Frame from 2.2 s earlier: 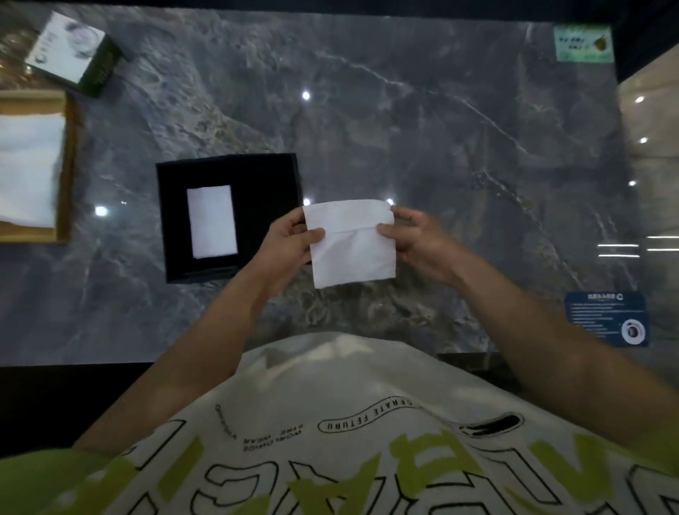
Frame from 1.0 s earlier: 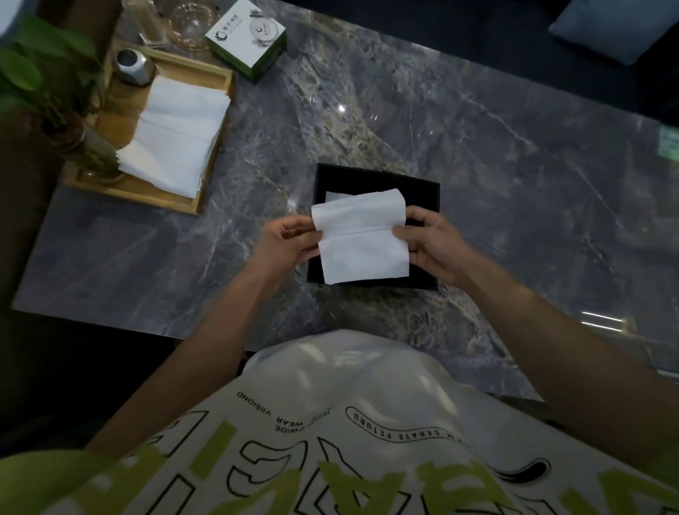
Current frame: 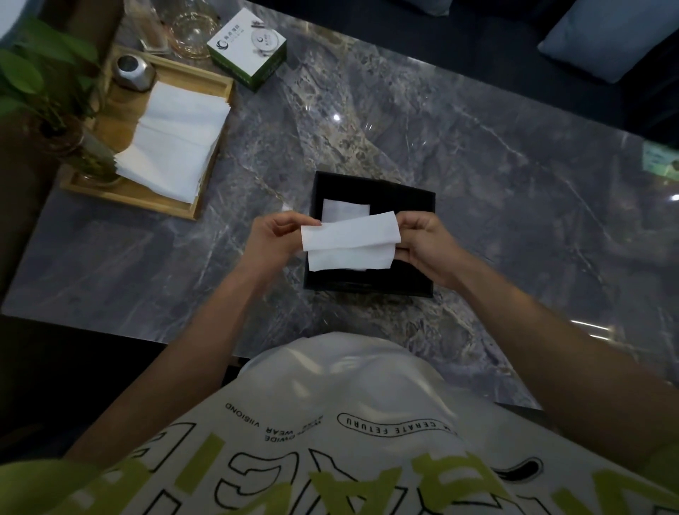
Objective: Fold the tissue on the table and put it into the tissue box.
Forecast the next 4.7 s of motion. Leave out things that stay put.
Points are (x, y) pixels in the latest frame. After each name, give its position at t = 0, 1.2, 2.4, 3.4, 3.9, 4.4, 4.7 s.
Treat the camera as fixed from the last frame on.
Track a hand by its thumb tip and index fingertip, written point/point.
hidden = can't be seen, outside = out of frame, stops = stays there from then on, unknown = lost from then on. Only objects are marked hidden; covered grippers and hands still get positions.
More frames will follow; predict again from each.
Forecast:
left hand: (311, 236)/(319, 226) (319, 220)/(327, 211) (330, 244)/(333, 239) (323, 230)/(321, 214) (334, 243)/(340, 240) (342, 251)/(332, 246) (342, 252)/(334, 241)
right hand: (383, 238)/(379, 236) (388, 232)/(376, 230) (364, 252)/(364, 242) (372, 240)/(379, 222) (365, 233)/(359, 223) (369, 239)/(368, 231) (372, 240)/(368, 221)

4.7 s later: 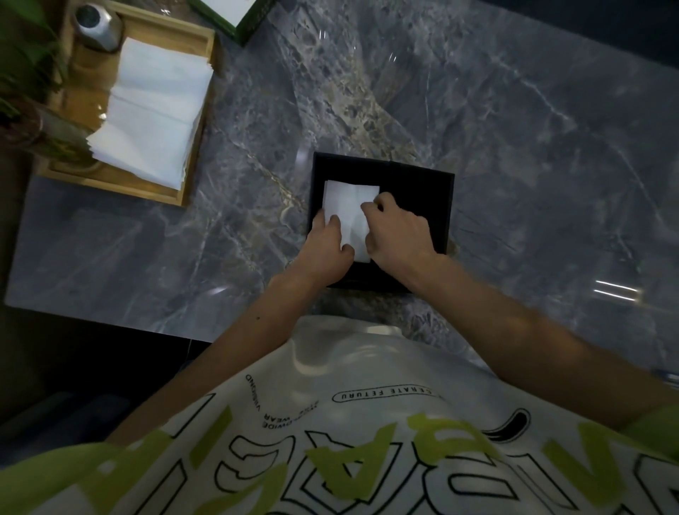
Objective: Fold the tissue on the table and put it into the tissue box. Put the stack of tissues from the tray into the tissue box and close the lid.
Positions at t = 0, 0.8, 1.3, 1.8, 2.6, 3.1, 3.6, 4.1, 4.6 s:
white tissue: (350, 220) (348, 217) (350, 217) (358, 208) stops
stack of white tissues: (153, 113) (153, 113) (153, 113) (153, 113) (153, 113) (153, 113) (153, 113) (165, 112) (185, 125)
left hand: (343, 246)/(335, 231) (343, 254)/(334, 223) (341, 251)/(337, 217) (339, 263)/(326, 224) (249, 258)/(211, 221) (147, 166)/(121, 135) (128, 117)/(98, 89) (141, 108)/(104, 78) (147, 107)/(128, 96)
right hand: (376, 234)/(373, 210) (362, 252)/(361, 224) (374, 247)/(367, 211) (373, 263)/(377, 215) (289, 249)/(286, 189) (195, 172)/(201, 113) (158, 128)/(172, 89) (177, 112)/(201, 101) (189, 118)/(202, 116)

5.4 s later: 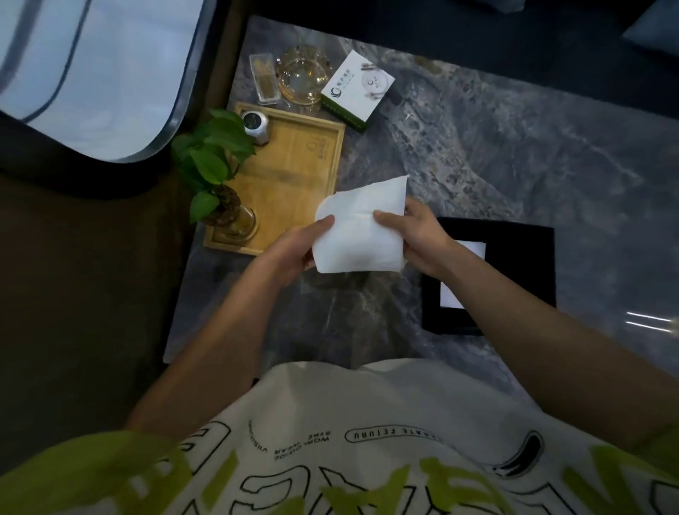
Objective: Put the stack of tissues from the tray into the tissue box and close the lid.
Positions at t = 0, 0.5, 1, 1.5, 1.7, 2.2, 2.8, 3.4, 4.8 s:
stack of white tissues: (361, 227) (439, 264) (540, 298) (541, 306) (540, 301) (534, 288) (547, 283) (561, 290) (543, 287)
left hand: (334, 216)/(336, 228) (406, 252)/(405, 256) (517, 298)/(506, 278) (517, 292)/(518, 270) (504, 287)/(512, 262) (491, 284)/(491, 242) (494, 278)/(512, 255) (491, 274)/(532, 267) (514, 284)/(502, 271)
right hand: (374, 214)/(371, 204) (459, 256)/(451, 236) (564, 286)/(555, 256) (571, 299)/(570, 273) (567, 297)/(572, 271) (570, 290)/(572, 256) (576, 288)/(579, 259) (585, 277)/(605, 270) (580, 301)/(561, 280)

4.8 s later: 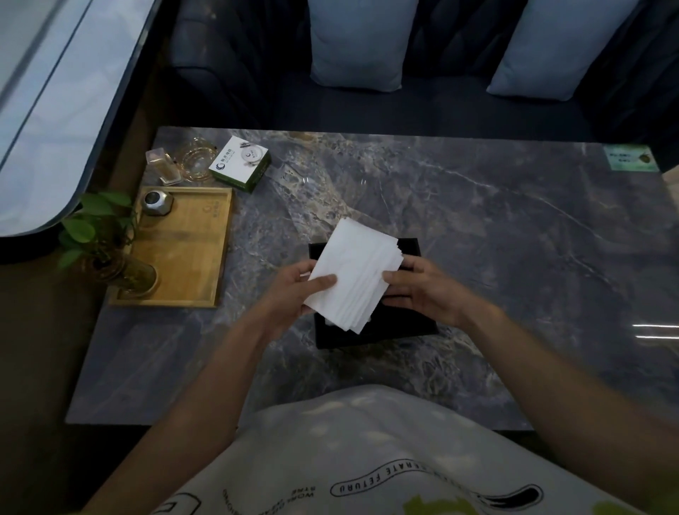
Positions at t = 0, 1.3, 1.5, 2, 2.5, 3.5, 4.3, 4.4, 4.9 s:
stack of white tissues: (353, 275) (344, 283) (343, 284) (346, 285) (345, 288) (345, 288) hidden hidden hidden
black tissue box: (372, 293) (372, 293) (372, 293) (372, 293) (370, 291) (357, 290) (343, 289) stops
left hand: (336, 279)/(335, 272) (330, 299)/(332, 290) (332, 303)/(333, 305) (337, 308)/(336, 295) (311, 284)/(306, 272) (283, 290)/(309, 296) (280, 292)/(308, 301) stops
right hand: (379, 279)/(371, 267) (359, 283)/(348, 264) (376, 300)/(369, 293) (371, 292)/(363, 274) (417, 284)/(420, 274) (391, 285)/(387, 276) (363, 304)/(371, 291) stops

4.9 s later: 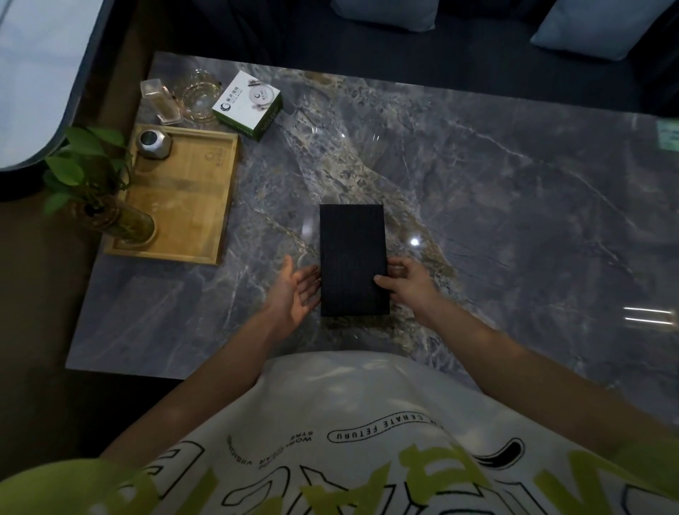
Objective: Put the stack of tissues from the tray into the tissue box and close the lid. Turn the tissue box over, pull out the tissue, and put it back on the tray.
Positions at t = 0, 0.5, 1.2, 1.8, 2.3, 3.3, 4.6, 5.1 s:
black tissue box: (354, 260) (354, 260) (356, 261) (355, 260) (370, 266) (370, 279) stops
white tissue: hidden hidden hidden hidden (354, 266) (371, 279) (371, 279) (364, 282)
left hand: (291, 256)/(317, 268) (315, 255)/(330, 261) (324, 269)/(331, 264) (334, 276)/(336, 263) (326, 278)/(319, 267) (341, 300)/(336, 287) stops
right hand: (376, 279)/(382, 265) (377, 272)/(382, 265) (371, 262)/(379, 259) (364, 243)/(362, 260) (387, 263)/(382, 263) (382, 280)/(385, 261) (375, 279)/(377, 284) (353, 282)/(360, 280)

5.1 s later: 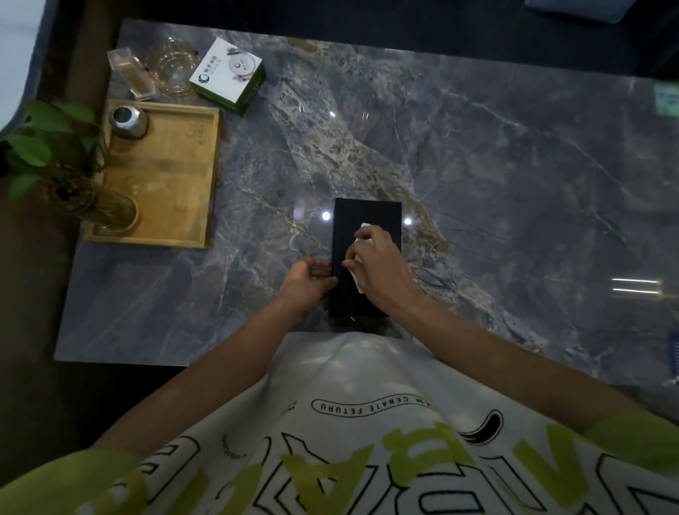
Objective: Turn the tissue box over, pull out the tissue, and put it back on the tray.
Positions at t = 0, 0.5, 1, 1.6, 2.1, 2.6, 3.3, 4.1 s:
black tissue box: (365, 258) (366, 258) (366, 258) (366, 258) (366, 259) (334, 252) (150, 294) (83, 316)
white tissue: (359, 260) (364, 257) (356, 256) (343, 258) (342, 258) (308, 251) (117, 305) (50, 320)
left hand: (335, 280)/(331, 267) (350, 262)/(331, 264) (347, 262)/(340, 255) (322, 261)/(324, 258) (305, 240)/(332, 254) (263, 241)/(303, 258) (55, 321)/(117, 312) outside/(30, 333)
right hand: (347, 261)/(354, 258) (389, 242)/(383, 233) (387, 258)/(377, 246) (369, 253)/(369, 245) (398, 242)/(393, 247) (365, 234)/(358, 243) (168, 266)/(169, 276) (101, 299)/(121, 296)

